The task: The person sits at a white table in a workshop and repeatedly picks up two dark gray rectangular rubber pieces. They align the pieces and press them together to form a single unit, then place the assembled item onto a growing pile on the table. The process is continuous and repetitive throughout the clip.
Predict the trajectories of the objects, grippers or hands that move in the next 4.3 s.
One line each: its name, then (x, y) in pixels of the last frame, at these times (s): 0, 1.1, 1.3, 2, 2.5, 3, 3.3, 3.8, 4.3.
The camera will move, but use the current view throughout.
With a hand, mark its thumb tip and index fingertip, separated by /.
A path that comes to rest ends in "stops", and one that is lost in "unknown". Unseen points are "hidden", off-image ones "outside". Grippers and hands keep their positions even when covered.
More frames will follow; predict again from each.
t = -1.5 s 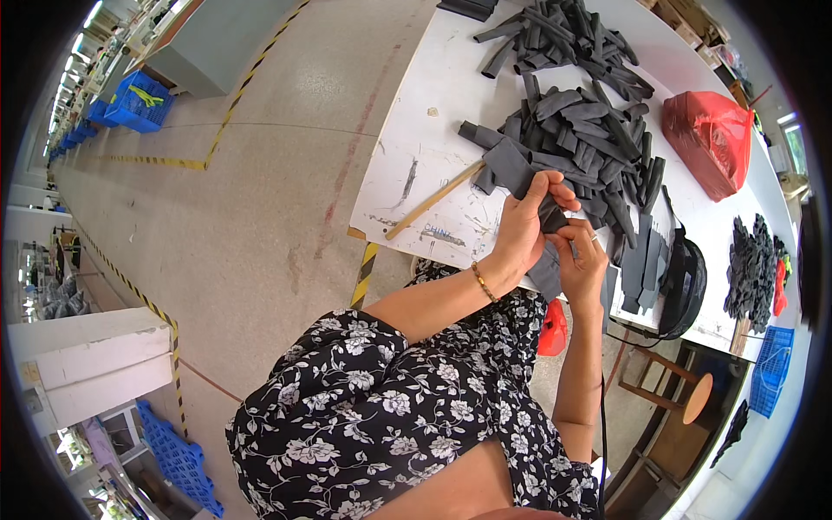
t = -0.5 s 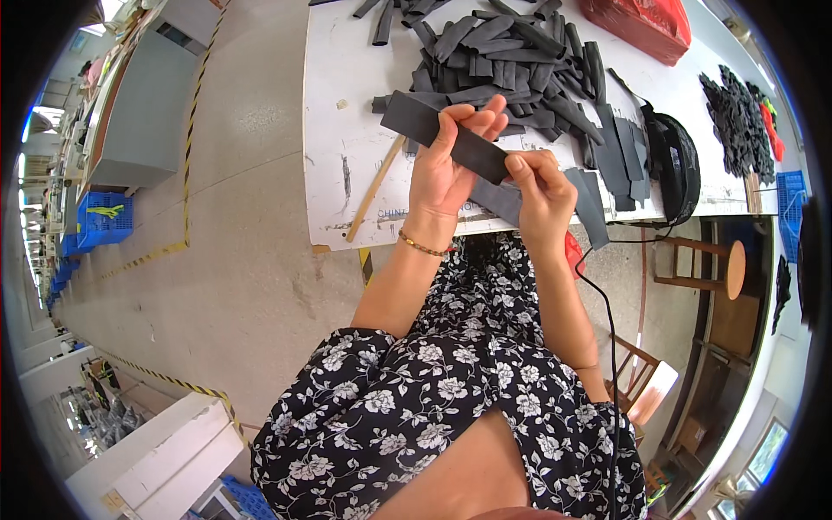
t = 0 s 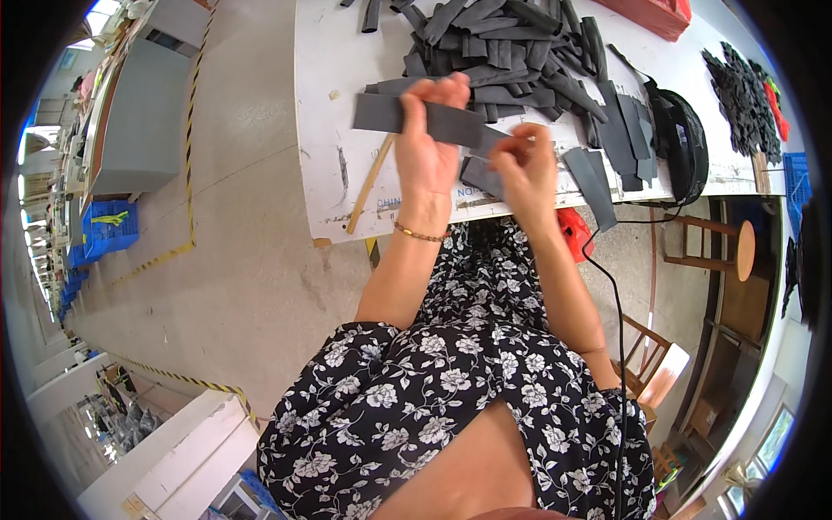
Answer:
dark gray fabric sleeve: (422, 120) (507, 154) stops
dark gray fabric sleeve: hidden (401, 92) (399, 95) (437, 100) (448, 98) (456, 104) (448, 102) (430, 105) (424, 115)
flat black rubber insert: (589, 182) (583, 165) (581, 167) (546, 153) (516, 139) (525, 134) (516, 130) (496, 164) (492, 157)
left hand: (393, 94)/(419, 81) (421, 103)/(408, 108) (423, 92)/(417, 98) (453, 100)/(461, 95) (459, 98)/(468, 94) (470, 106)/(475, 97) (491, 122)/(470, 89) (478, 111)/(502, 110) (447, 108)/(471, 105)
right hand: (503, 150)/(518, 135) (579, 179)/(594, 169) (578, 183)/(588, 179) (535, 173)/(557, 154) (526, 157)/(525, 128) (538, 150)/(532, 126) (524, 149)/(522, 115) (492, 171)/(499, 143) (506, 170)/(506, 161)

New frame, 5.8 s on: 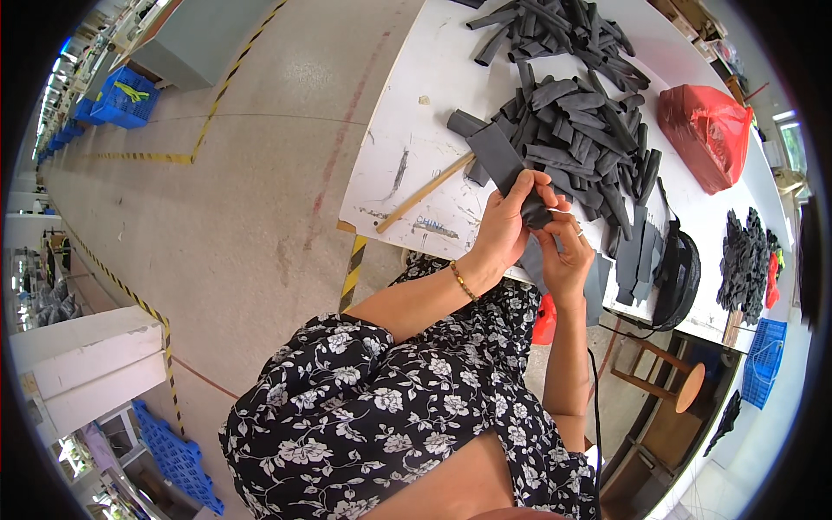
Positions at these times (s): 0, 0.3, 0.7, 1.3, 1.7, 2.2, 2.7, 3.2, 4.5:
dark gray fabric sleeve: (510, 172) (523, 178) (525, 192) (526, 180) (523, 190) (510, 204) (537, 188) (536, 199) (535, 223)
left hand: (526, 170)/(544, 180) (491, 148)/(496, 148) (484, 155)/(493, 151) (484, 142)/(495, 140) (484, 151)/(493, 149) (475, 147)/(480, 147) (502, 164)/(503, 171) (522, 197)/(518, 200) (522, 226)/(520, 231)
right hand: (540, 229)/(546, 229) (552, 236)/(556, 233) (555, 250)/(561, 247) (568, 215)/(566, 219) (560, 214)/(564, 212) (522, 260)/(525, 246) (539, 245)/(547, 234) (531, 256)/(541, 239) (540, 235)/(534, 228)

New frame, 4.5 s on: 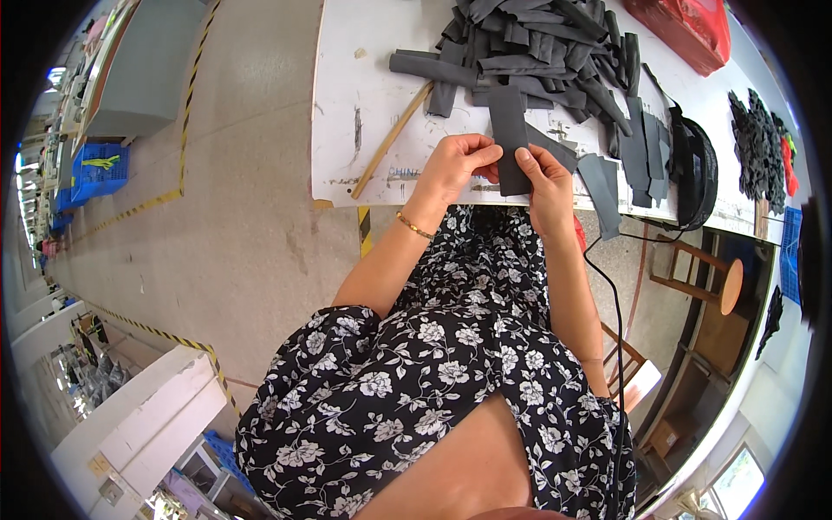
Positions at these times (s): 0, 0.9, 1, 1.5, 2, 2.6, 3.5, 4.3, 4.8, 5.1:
dark gray fabric sleeve: (511, 140) (539, 150) stops
dark gray fabric sleeve: (433, 69) (440, 66) (433, 59) (461, 81) (467, 92) (489, 90) (507, 99) (475, 69) (479, 92) (485, 100)
flat black rubber insert: (599, 188) (593, 175) (590, 175) (597, 177) (601, 174) (595, 175) (578, 145) (550, 152) (535, 147) hidden
left hand: (499, 148)/(500, 154) (420, 72)/(419, 62) (415, 66)/(410, 64) (460, 82)/(466, 79) (472, 94)/(474, 86) (496, 85)/(502, 83) (512, 96)/(524, 89) (525, 90)/(540, 90) (526, 106)/(546, 111) (494, 80)/(515, 81)
right hand: (522, 153)/(515, 146) (595, 193)/(604, 184) (588, 195)/(596, 186) (598, 184)/(609, 181) (594, 184)/(597, 183) (573, 175)/(594, 159) (573, 157)/(575, 134) (533, 168)/(554, 140) (526, 160)/(537, 146) (531, 158)/(540, 149)

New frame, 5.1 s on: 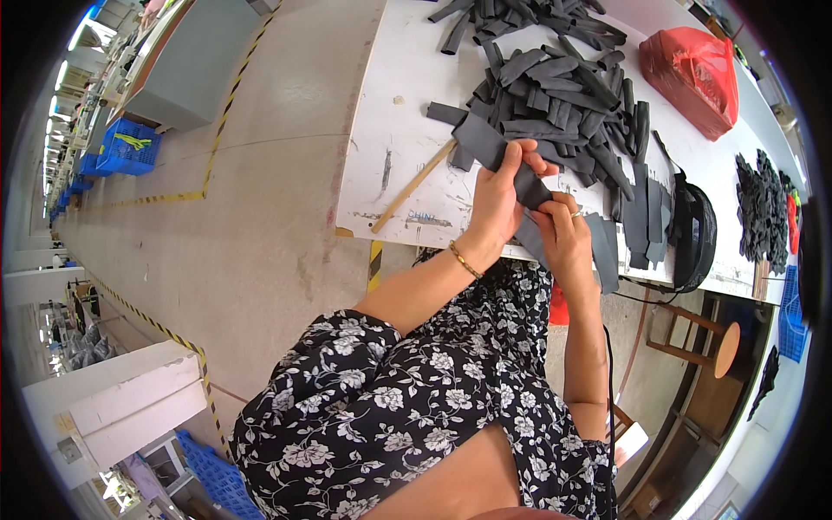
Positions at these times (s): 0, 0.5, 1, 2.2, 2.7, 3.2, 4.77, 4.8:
dark gray fabric sleeve: (502, 160) (500, 166) (489, 148) (435, 110) (482, 153) (539, 209) (570, 217) (570, 217)
dark gray fabric sleeve: (464, 153) (464, 153) (464, 153) (464, 153) (464, 153) (464, 153) (476, 127) (476, 129)
flat black rubber insert: hidden hidden hidden (606, 246) (606, 246) (606, 246) (532, 204) (528, 203)
left hand: (512, 142)/(531, 144) (514, 154)/(534, 162) (486, 125)/(514, 125) (421, 86)/(449, 90) (446, 123)/(479, 112) (466, 157)/(468, 156) (467, 122)/(475, 126) (467, 122)/(476, 126)
right hand: (536, 215)/(545, 207) (533, 212)/(542, 205) (563, 187)/(558, 181) (484, 269)/(491, 273) (527, 186)/(535, 183) (571, 231)/(566, 234) (530, 222)/(546, 197) (528, 222)/(541, 196)

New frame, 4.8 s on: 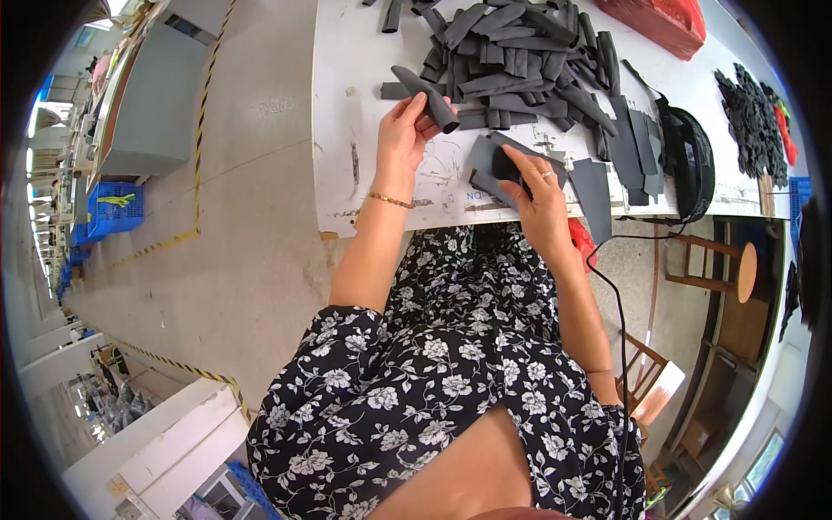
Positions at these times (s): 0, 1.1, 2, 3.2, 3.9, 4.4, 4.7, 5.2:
dark gray fabric sleeve: (425, 99) (451, 110) (408, 102) (432, 115) (438, 123) (440, 125) (442, 126) (430, 113)
flat black rubber insert: (501, 161) (515, 138) (493, 157) (495, 147) hidden hidden hidden hidden
left hand: (422, 94)/(433, 96) (447, 104)/(457, 98) (470, 105)/(492, 99) (474, 110)/(504, 112) (444, 102)/(471, 99) (446, 105)/(472, 101) (449, 105)/(473, 101) (417, 93)/(457, 75)
right hand: (507, 181)/(515, 151) (535, 156)/(520, 131) (493, 167)/(498, 137) (507, 165)/(510, 155) (505, 160)/(511, 153) (501, 159)/(509, 152) (502, 159)/(508, 152) (497, 141)/(505, 140)

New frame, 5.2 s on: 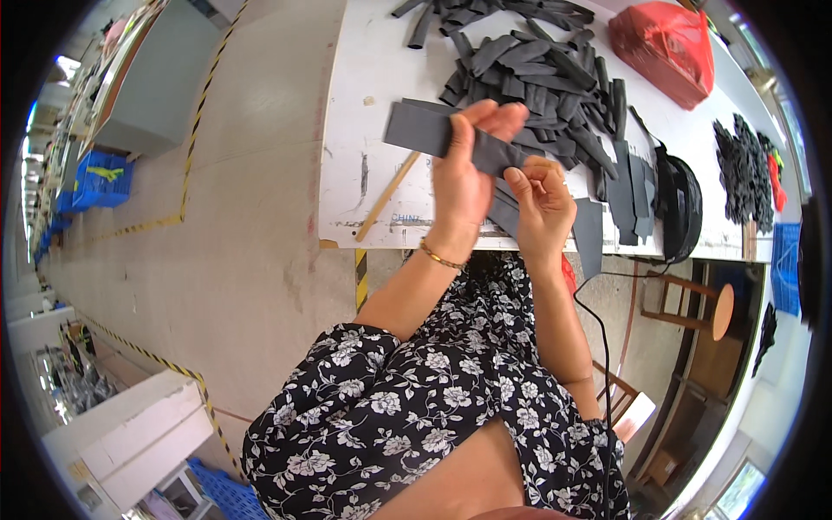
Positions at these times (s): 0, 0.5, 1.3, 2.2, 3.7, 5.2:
dark gray fabric sleeve: (455, 139) (464, 150) (524, 197) (523, 195) hidden hidden
dark gray fabric sleeve: (426, 105) (426, 105) (426, 105) (420, 122) (472, 143) (464, 141)
flat black rubber insert: (589, 234) (589, 234) (589, 234) (584, 215) (560, 207) (533, 192)
left hand: (454, 119)/(492, 108) (440, 126)/(464, 110) (443, 106)/(443, 99) (411, 104)/(428, 117) (485, 132)/(491, 135) (508, 147)/(529, 150)
right hand: (516, 176)/(521, 175) (519, 185)/(532, 178) (567, 216)/(570, 214) (569, 235)/(574, 227) (529, 210)/(535, 184) (520, 206)/(535, 188)

